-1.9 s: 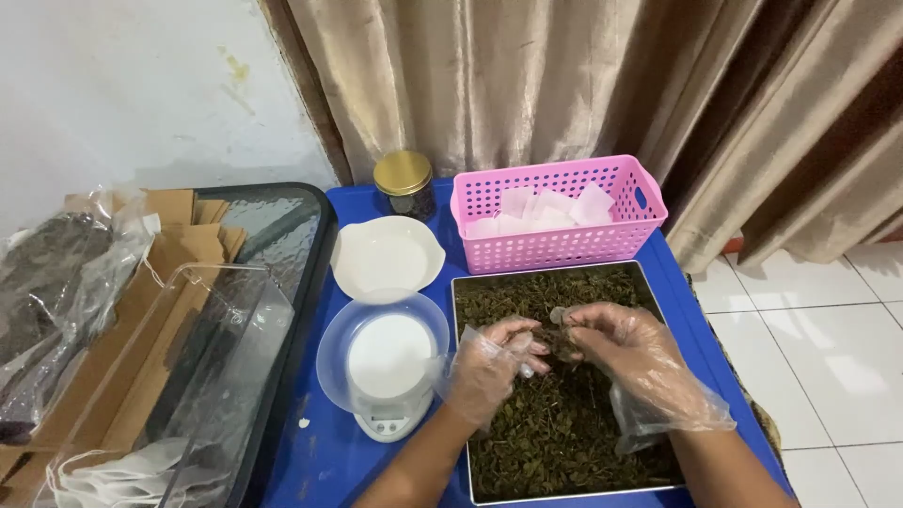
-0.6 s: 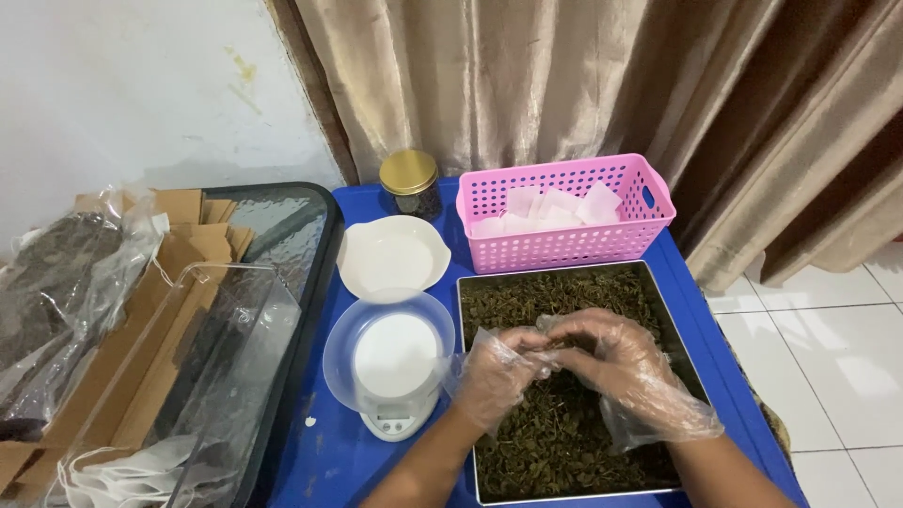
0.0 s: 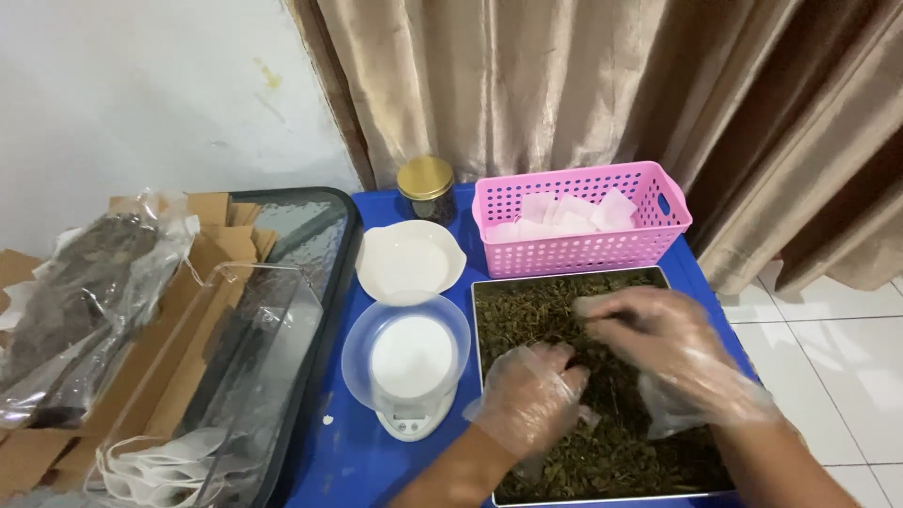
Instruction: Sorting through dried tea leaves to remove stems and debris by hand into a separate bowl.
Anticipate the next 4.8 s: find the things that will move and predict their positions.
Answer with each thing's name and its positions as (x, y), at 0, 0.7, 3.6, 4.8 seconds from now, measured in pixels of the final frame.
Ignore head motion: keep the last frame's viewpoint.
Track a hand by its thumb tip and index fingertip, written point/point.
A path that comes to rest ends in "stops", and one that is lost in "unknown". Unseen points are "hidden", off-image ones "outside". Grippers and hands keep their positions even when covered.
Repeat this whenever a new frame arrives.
small bunch of tea stems: (581, 322) (413, 256) stops
left hand: (588, 410)/(573, 381) (530, 425)/(554, 390) (527, 324)/(510, 334) (551, 363)/(554, 337)
right hand: (593, 326)/(580, 312) (469, 258)/(458, 239) (587, 361)/(542, 326) (576, 361)/(566, 367)

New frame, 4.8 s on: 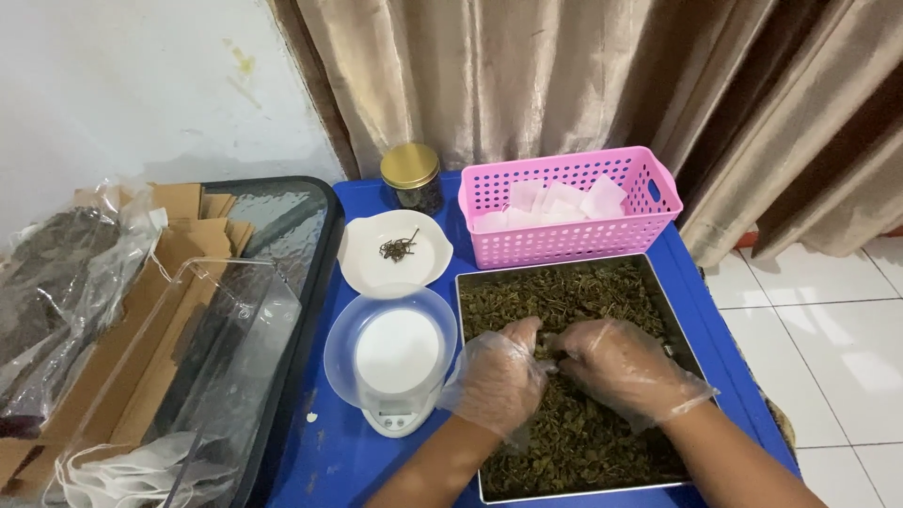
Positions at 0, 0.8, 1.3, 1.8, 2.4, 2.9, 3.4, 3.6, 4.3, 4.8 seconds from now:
small bunch of tea stems: hidden (549, 328) (550, 327) (544, 349) (564, 320) (412, 228) hidden hidden hidden hidden
left hand: (538, 357)/(541, 329) (540, 338)/(540, 327) (522, 342)/(538, 331) (563, 358)/(557, 353) (566, 387)/(549, 357) (509, 458)/(548, 380) (536, 332)/(538, 330) (520, 328)/(521, 325) (530, 336)/(531, 313) (535, 333)/(534, 324)
right hand: (563, 354)/(553, 360) (568, 358)/(541, 304) (566, 335)/(547, 307) (554, 349)/(540, 342) (573, 319)/(566, 313) (420, 231)/(411, 218) (510, 265)/(501, 256) (574, 332)/(563, 322) (586, 342)/(555, 317) (560, 366)/(546, 369)

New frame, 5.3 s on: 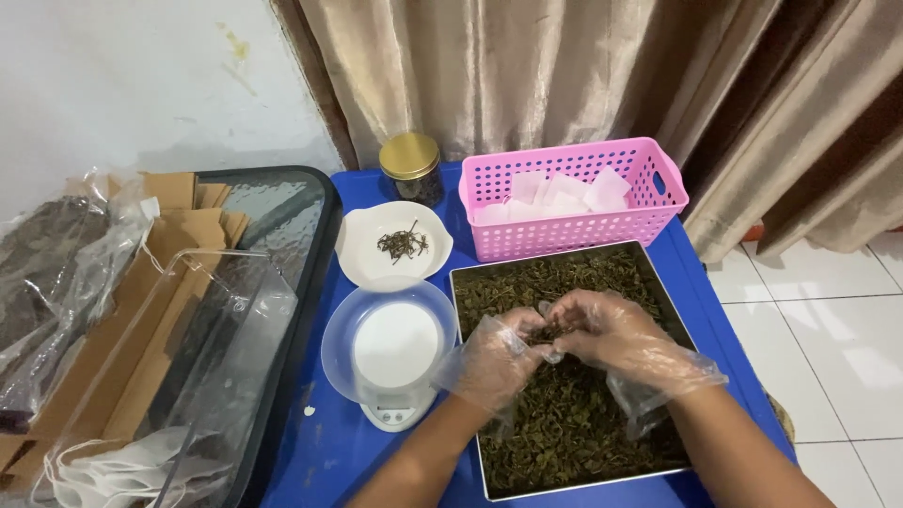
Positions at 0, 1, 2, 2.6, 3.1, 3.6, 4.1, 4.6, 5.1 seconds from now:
small bunch of tea stems: (547, 330) (546, 330) (549, 332) (550, 322) (555, 316) (557, 319) (557, 320) (484, 277) (341, 261)
left hand: (565, 345)/(546, 320) (557, 346)/(542, 325) (550, 335)/(534, 308) (535, 322)/(537, 306) (540, 332)/(532, 303) (539, 322)/(528, 310) (547, 331)/(537, 321) (548, 409)/(543, 373) (522, 439)/(532, 391)
right hand: (559, 347)/(551, 322) (559, 336)/(553, 328) (544, 353)/(531, 328) (564, 325)/(559, 314) (574, 317)/(556, 304) (572, 307)/(550, 300) (567, 312)/(548, 309) (494, 264)/(478, 264) (377, 208)/(377, 175)

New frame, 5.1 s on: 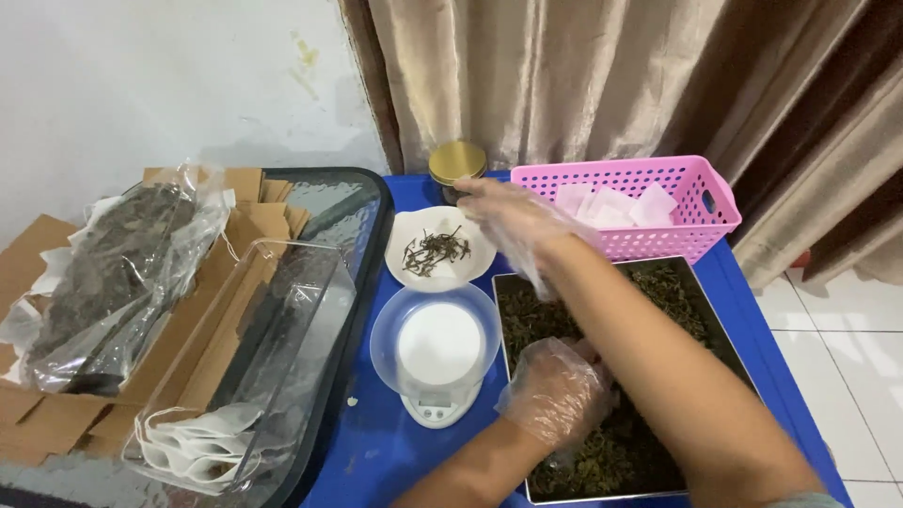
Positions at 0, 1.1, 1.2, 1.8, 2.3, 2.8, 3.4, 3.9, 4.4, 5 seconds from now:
small bunch of tea stems: hidden hidden hidden (608, 335) (612, 336) (611, 336) (604, 349) (619, 344) (617, 333) (478, 247)
left hand: (578, 446)/(587, 401) (567, 461)/(588, 390) (568, 463)/(591, 387) (627, 362)/(603, 312) (602, 350)/(597, 322) (587, 350)/(583, 323) (612, 360)/(602, 337) (594, 336)/(587, 329) (586, 337)/(588, 321) (569, 461)/(606, 371)
right hand: (461, 213)/(455, 183) (638, 321)/(609, 299) (615, 332)/(601, 304) (629, 341)/(618, 332) (644, 341)/(630, 325) (646, 334)/(629, 322) (624, 354)/(614, 342) (644, 347)/(637, 336) (646, 341)/(642, 326) (481, 247)/(480, 243)

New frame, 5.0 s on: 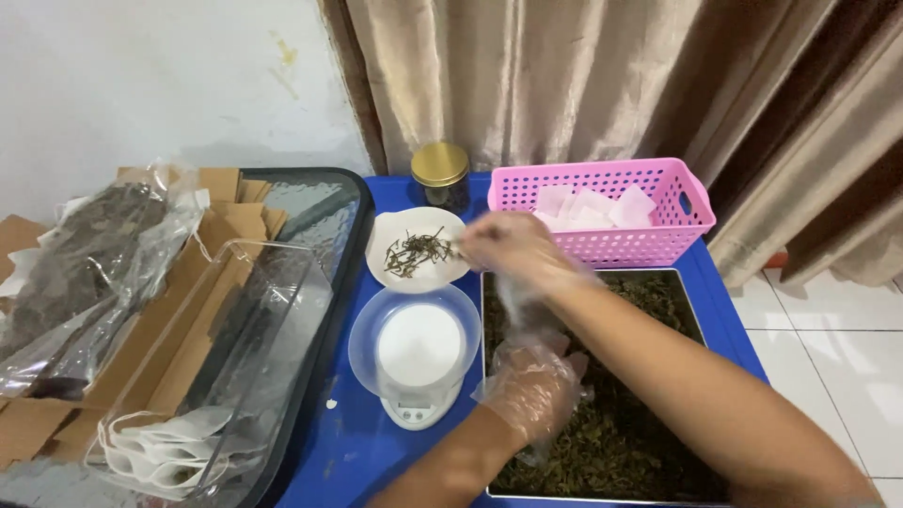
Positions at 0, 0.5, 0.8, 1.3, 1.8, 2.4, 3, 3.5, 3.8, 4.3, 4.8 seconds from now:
sprig of dried tea leaves: hidden hidden hidden hidden hidden (592, 344) (592, 336) (597, 326) (599, 330) (599, 342) (603, 331)
left hand: (544, 461)/(582, 372) (539, 460)/(574, 372) (587, 412)/(560, 367) (567, 379)/(562, 355) (564, 363)/(566, 336) (597, 360)/(592, 320) (569, 347)/(574, 325) (571, 343)/(573, 327) (570, 344)/(570, 333) (579, 349)/(591, 336) (577, 340)/(581, 326)
right hand: (456, 248)/(456, 244) (440, 223)/(434, 211) (602, 300)/(592, 288) (637, 350)/(625, 311) (586, 376)/(582, 351) (606, 348)/(598, 321) (611, 348)/(602, 322) (623, 338)/(617, 321) (629, 335)/(623, 323) (610, 351)/(603, 327) (621, 340)/(613, 327)

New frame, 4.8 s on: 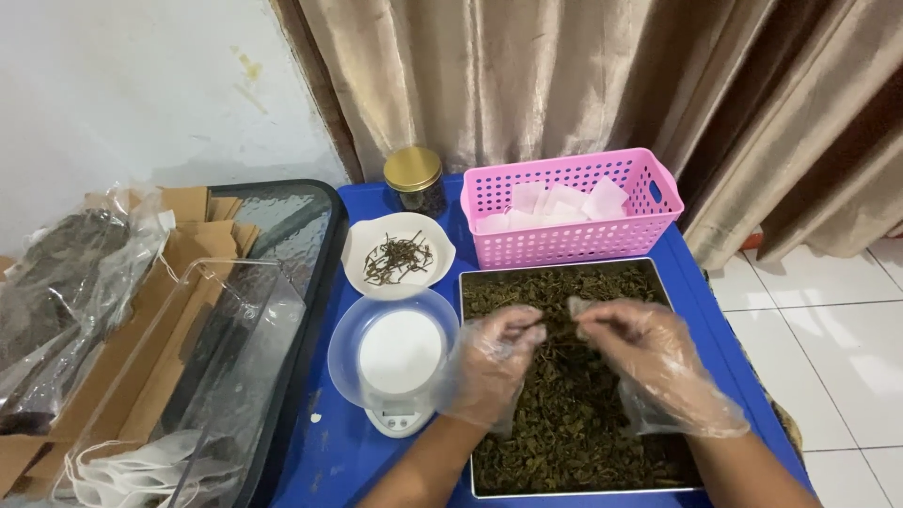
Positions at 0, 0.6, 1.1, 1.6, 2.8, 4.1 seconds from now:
clump of dried tea leaves: hidden hidden hidden (578, 346) (566, 346) (559, 338)
left hand: (543, 335)/(546, 321) (526, 447)/(553, 392) (521, 459)/(543, 400) (571, 372)/(566, 334) (539, 348)/(553, 329) (533, 346)/(541, 321)
right hand: (585, 332)/(576, 320) (604, 315)/(589, 312) (591, 345)/(576, 312) (589, 341)/(578, 328) (577, 328)/(555, 326) (580, 331)/(573, 327)

